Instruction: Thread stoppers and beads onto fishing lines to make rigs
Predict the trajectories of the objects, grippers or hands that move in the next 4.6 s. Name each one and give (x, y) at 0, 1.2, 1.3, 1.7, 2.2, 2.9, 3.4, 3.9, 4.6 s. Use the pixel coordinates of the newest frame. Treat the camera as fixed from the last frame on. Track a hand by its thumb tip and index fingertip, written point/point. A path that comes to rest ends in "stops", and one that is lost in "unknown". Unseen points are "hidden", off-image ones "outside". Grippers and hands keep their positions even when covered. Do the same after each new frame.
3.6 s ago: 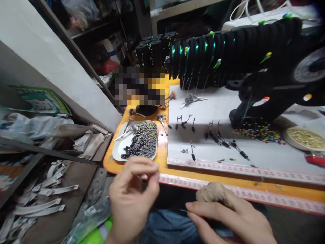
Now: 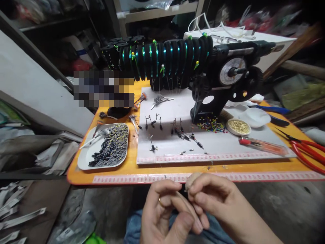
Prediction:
thin fishing line rig with black sleeve: (153, 148) (154, 147) (152, 147) (153, 146) (161, 157) (161, 159) (161, 153) (167, 159) (165, 161)
tiny brass ring: (186, 191) (180, 209) (179, 209) hidden hidden (179, 207) (180, 199) hidden hidden
right hand: (193, 197)/(192, 195) (197, 214)/(184, 210) (193, 209)/(183, 203) (193, 204)/(184, 218) (195, 211)/(197, 221) (184, 199)/(190, 203) (187, 193)/(185, 193) (196, 198)/(196, 206) (205, 184)/(206, 191)

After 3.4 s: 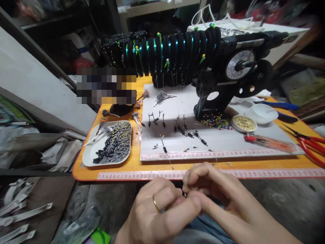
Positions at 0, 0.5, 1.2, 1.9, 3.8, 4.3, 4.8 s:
thin fishing line rig with black sleeve: (165, 150) (171, 156) (169, 158) (154, 162) (159, 158) (155, 157) (160, 158)
tiny brass ring: (185, 195) hidden hidden hidden (177, 179) (173, 178) (169, 176)
left hand: (184, 209)/(203, 196) (167, 188)/(166, 183) (181, 182)/(198, 167) (169, 178)/(179, 178) (172, 177)/(175, 185) (166, 175)/(174, 180) (166, 176)/(168, 180)
right hand: (191, 190)/(190, 189) (201, 195)/(202, 202) (211, 180)/(213, 187) (209, 197)/(188, 191) unknown

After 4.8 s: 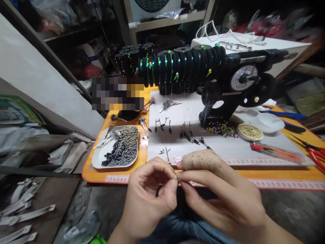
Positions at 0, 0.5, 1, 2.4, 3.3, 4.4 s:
thin fishing line rig with black sleeve: (169, 163) (161, 164) (173, 160) (162, 161) (161, 141) (161, 142)
left hand: (175, 181)/(178, 185) (172, 185)/(177, 186) (173, 183)/(183, 186) (179, 182)/(176, 181) (154, 161)/(157, 163) (149, 162)/(150, 164)
right hand: (187, 183)/(178, 180) (190, 179)/(186, 186) (189, 181)/(185, 189) (186, 183)/(179, 186) (173, 162)/(169, 160) (173, 161)/(171, 160)

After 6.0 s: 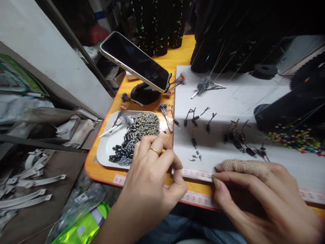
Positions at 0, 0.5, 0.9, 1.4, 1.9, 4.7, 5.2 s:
thin fishing line rig with black sleeve: (194, 143) (194, 143) (197, 146) (229, 189) (251, 196) (250, 207) (235, 197)
left hand: (173, 168)/(178, 174) (174, 167)/(178, 173) (173, 176)/(185, 182) outside/(263, 227) outside outside (245, 227)/outside
right hand: (218, 180)/(217, 179) (220, 179)/(218, 179) (229, 186)/(226, 185) outside outside unknown

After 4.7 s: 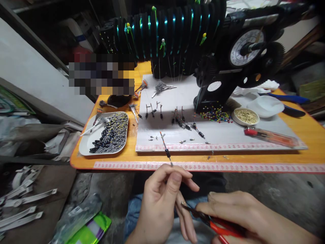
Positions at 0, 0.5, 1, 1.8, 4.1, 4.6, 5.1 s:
thin fishing line rig with black sleeve: (168, 153) (165, 152) (165, 155) (160, 147) (152, 149) (153, 144) (154, 139)
left hand: (177, 170)/(191, 178) (170, 167)/(187, 176) (179, 194)/(191, 200) (172, 185)/(159, 156) (100, 177)/(110, 176) (112, 142)/(115, 145) (107, 143)/(109, 145)

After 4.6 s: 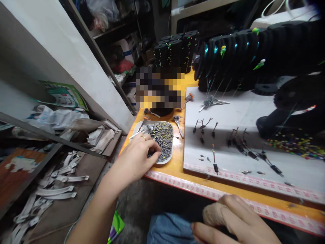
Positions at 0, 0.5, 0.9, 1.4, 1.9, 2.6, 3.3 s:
small dark stopper bead: hidden hidden (211, 212) (217, 220) (216, 219) (217, 219) (222, 227)
left hand: (158, 151)/(160, 154) (162, 153)/(164, 156) (210, 206)/(209, 206) (220, 211)/(199, 199) (222, 212)/(197, 196) (219, 212)/(195, 194) (225, 225)/(193, 199)

